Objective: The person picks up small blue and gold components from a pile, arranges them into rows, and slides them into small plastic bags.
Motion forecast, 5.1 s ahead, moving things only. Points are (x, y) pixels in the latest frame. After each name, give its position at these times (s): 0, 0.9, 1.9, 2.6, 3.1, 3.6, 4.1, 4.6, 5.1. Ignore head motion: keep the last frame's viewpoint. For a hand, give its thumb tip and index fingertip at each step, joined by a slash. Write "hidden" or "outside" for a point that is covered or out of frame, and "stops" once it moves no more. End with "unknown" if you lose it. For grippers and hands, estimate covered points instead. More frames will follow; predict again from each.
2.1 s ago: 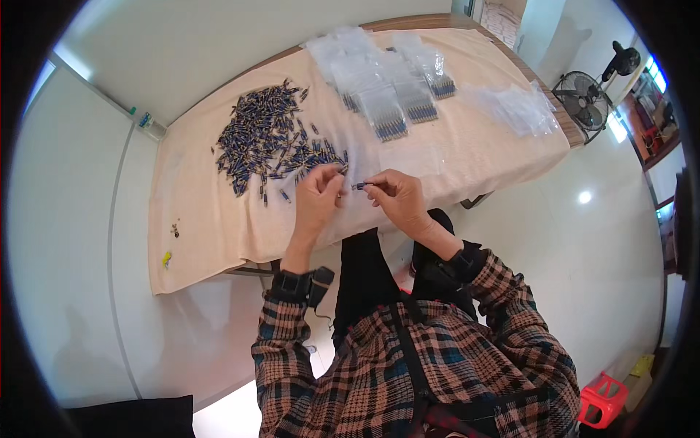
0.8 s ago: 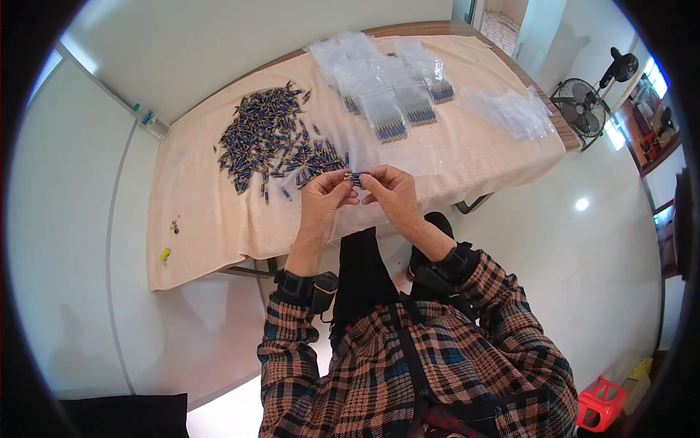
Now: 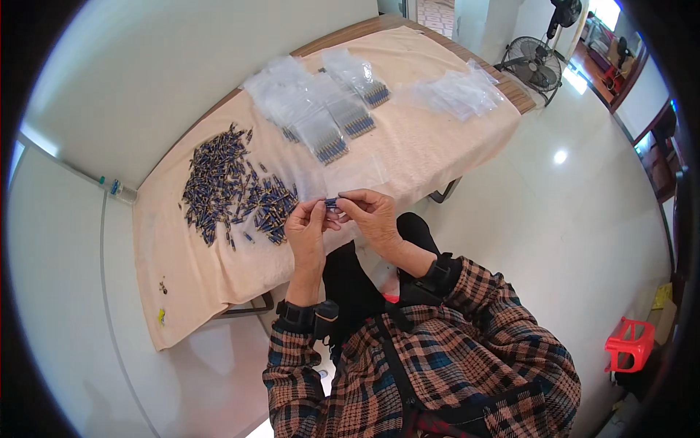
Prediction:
small clear plastic bag: (357, 174) (357, 174) (361, 179) (353, 185) (351, 184) (351, 184) (350, 185) (345, 189) (345, 189)
bunch of blue and gold components: (331, 204) (403, 159) (374, 174) (370, 179) (365, 180) (363, 173) stops
left hand: (318, 202)/(323, 200) (346, 192)/(343, 177) (347, 195)/(346, 180) (374, 206)/(374, 192) (375, 208)/(375, 197) (372, 210)/(374, 197) (374, 212)/(375, 193) (354, 215)/(355, 201) (271, 222)/(266, 210)
right hand: (341, 202)/(338, 194) (407, 152)/(405, 150) (381, 167)/(382, 161) (383, 176)/(383, 170) (378, 178)/(367, 155) (371, 178)/(366, 166) (370, 180)/(367, 165) (376, 164)/(367, 150) (287, 204)/(278, 186)

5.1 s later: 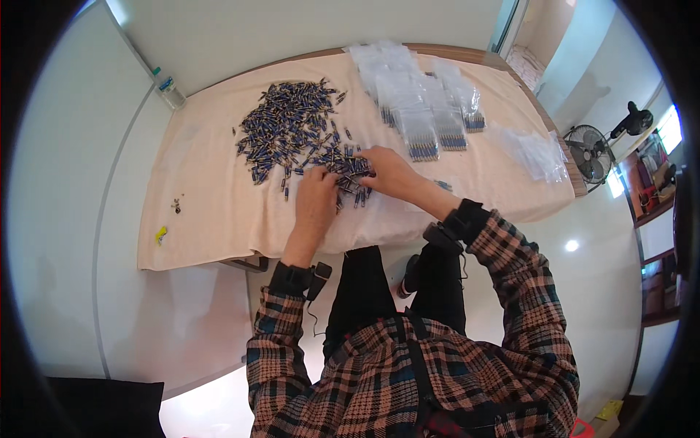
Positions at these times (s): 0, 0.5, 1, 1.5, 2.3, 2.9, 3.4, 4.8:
bunch of blue and gold components: hidden (345, 180) (352, 174) (349, 176) (348, 176) (361, 175) (356, 184) (383, 206)
left hand: (335, 189)/(338, 175) (328, 188)/(327, 172) (329, 187)/(328, 174) (346, 181)/(346, 173) (335, 185)/(335, 181) (345, 181)/(346, 181) (355, 186)/(356, 189) (381, 210)/(384, 214)
right hand: (359, 179)/(358, 158) (349, 188)/(347, 173) (356, 179)/(358, 171) (354, 181)/(355, 174) (357, 173)/(353, 170) (368, 165)/(356, 164) (363, 174)/(351, 173) (391, 206)/(388, 201)

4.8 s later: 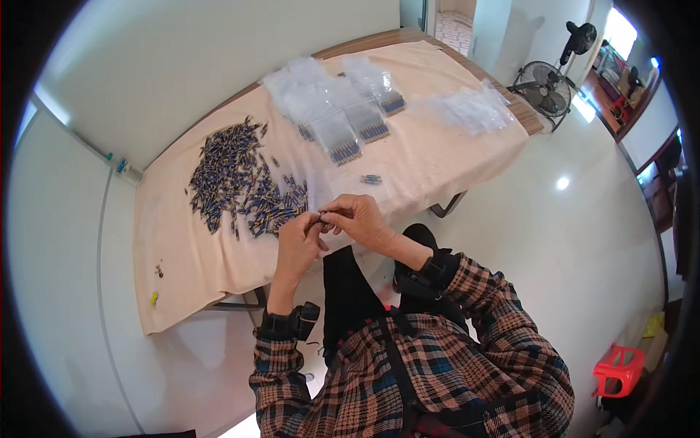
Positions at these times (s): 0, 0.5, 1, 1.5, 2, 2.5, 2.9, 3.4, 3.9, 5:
bunch of blue and gold components: (319, 218) (339, 223) (386, 206) (398, 177) (393, 172) (384, 182) (380, 186) (378, 186) stops
left hand: (319, 222)/(324, 224) (338, 229)/(344, 232) (357, 212)/(360, 207) (369, 185)/(366, 175) (375, 183)/(366, 175) (373, 181)/(366, 175) (371, 181)/(365, 175) (369, 180)/(365, 175) (371, 191)/(368, 177) (372, 216)/(371, 195)
right hand: (325, 216)/(322, 212) (343, 223)/(342, 219) (394, 203)/(392, 202) (405, 170)/(404, 173) (396, 165)/(396, 168) (391, 175)/(390, 177) (389, 182)/(390, 181) (388, 182)/(390, 178) (392, 190)/(389, 180) (386, 184)/(392, 180)

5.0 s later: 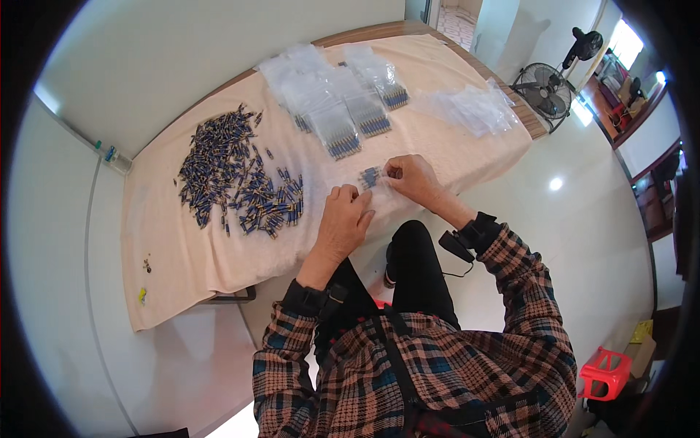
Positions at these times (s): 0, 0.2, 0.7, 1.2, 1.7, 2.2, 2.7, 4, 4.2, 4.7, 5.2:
bunch of blue and gold components: hidden hidden hidden hidden (281, 197) (280, 189) (279, 177) (278, 188) (274, 188) (285, 172) (290, 179)
left hand: (368, 214)/(369, 193) (366, 218)/(367, 200) (299, 231)/(295, 218) (260, 207)/(252, 195) (259, 213)/(256, 204) (282, 200)/(275, 184) (276, 197)/(273, 190) (279, 194)/(281, 197) (277, 193)/(279, 194) (269, 197)/(271, 192) (273, 187)/(274, 183)
right hand: (383, 181)/(389, 177) (386, 180)/(391, 176) (330, 203)/(326, 192) (278, 193)/(267, 175) (285, 201)/(281, 186) (282, 191)/(282, 188) (284, 176)/(281, 177) (283, 190)/(278, 178) (282, 191)/(275, 177) (290, 174)/(289, 171) (297, 180)/(292, 178)

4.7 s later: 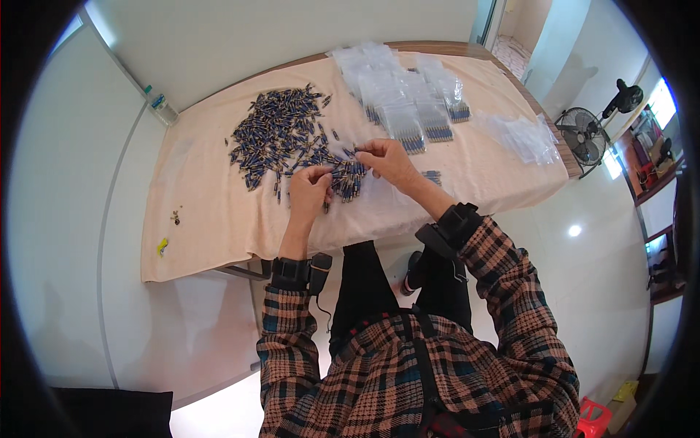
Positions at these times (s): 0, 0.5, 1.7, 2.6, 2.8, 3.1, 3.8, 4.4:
bunch of blue and gold components: (352, 154) (357, 161) (363, 175) (380, 178) (383, 182) (398, 186) (454, 183) (440, 190)
left hand: (330, 174)/(333, 171) (339, 165)/(340, 162) (353, 173)/(356, 173) (373, 178)/(373, 178) (379, 182)/(379, 181) (393, 186)/(393, 184) (416, 207)/(427, 191) (416, 207)/(427, 190)
right hand: (358, 157)/(355, 154) (365, 164)/(359, 162) (373, 177)/(368, 167) (386, 172)/(381, 167) (390, 176)/(384, 172) (408, 181)/(403, 178) (462, 178)/(459, 176) (447, 185)/(446, 186)

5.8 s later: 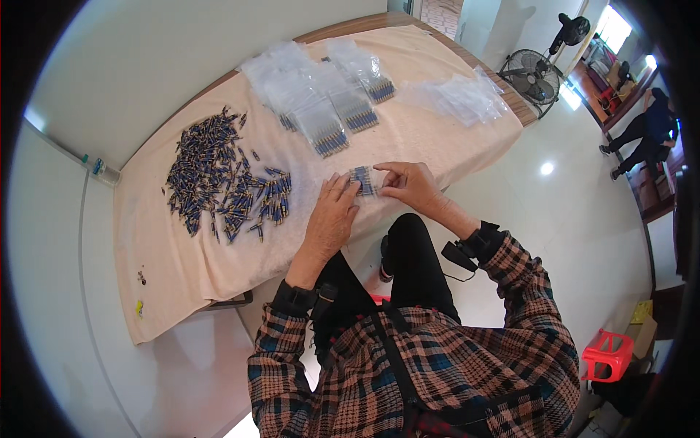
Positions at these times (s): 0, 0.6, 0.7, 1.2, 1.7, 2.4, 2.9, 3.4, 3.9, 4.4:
bunch of blue and gold components: (365, 189) (363, 189) (359, 190) hidden hidden (363, 188) (363, 188) (363, 187) (350, 172) (344, 176)
single blue and gold component: hidden hidden hidden hidden (289, 203) (397, 173) (383, 191) (368, 195) hidden hidden
left hand: (355, 210)/(358, 184) (357, 214)/(364, 198) (357, 212)/(365, 196) (315, 234)/(313, 221) (278, 237)/(277, 229) (346, 209)/(350, 194) (353, 208)/(358, 194) (350, 204)/(355, 189) (331, 184)/(331, 162) (337, 165)/(349, 148)
right hand: (383, 190)/(375, 166) (382, 190)/(373, 168) (382, 189)/(373, 169) (324, 198)/(318, 193) (297, 206)/(286, 200) (408, 176)/(409, 171) (393, 192)/(392, 186) (380, 194)/(381, 185) (381, 162)/(377, 156) (375, 170)/(371, 164)

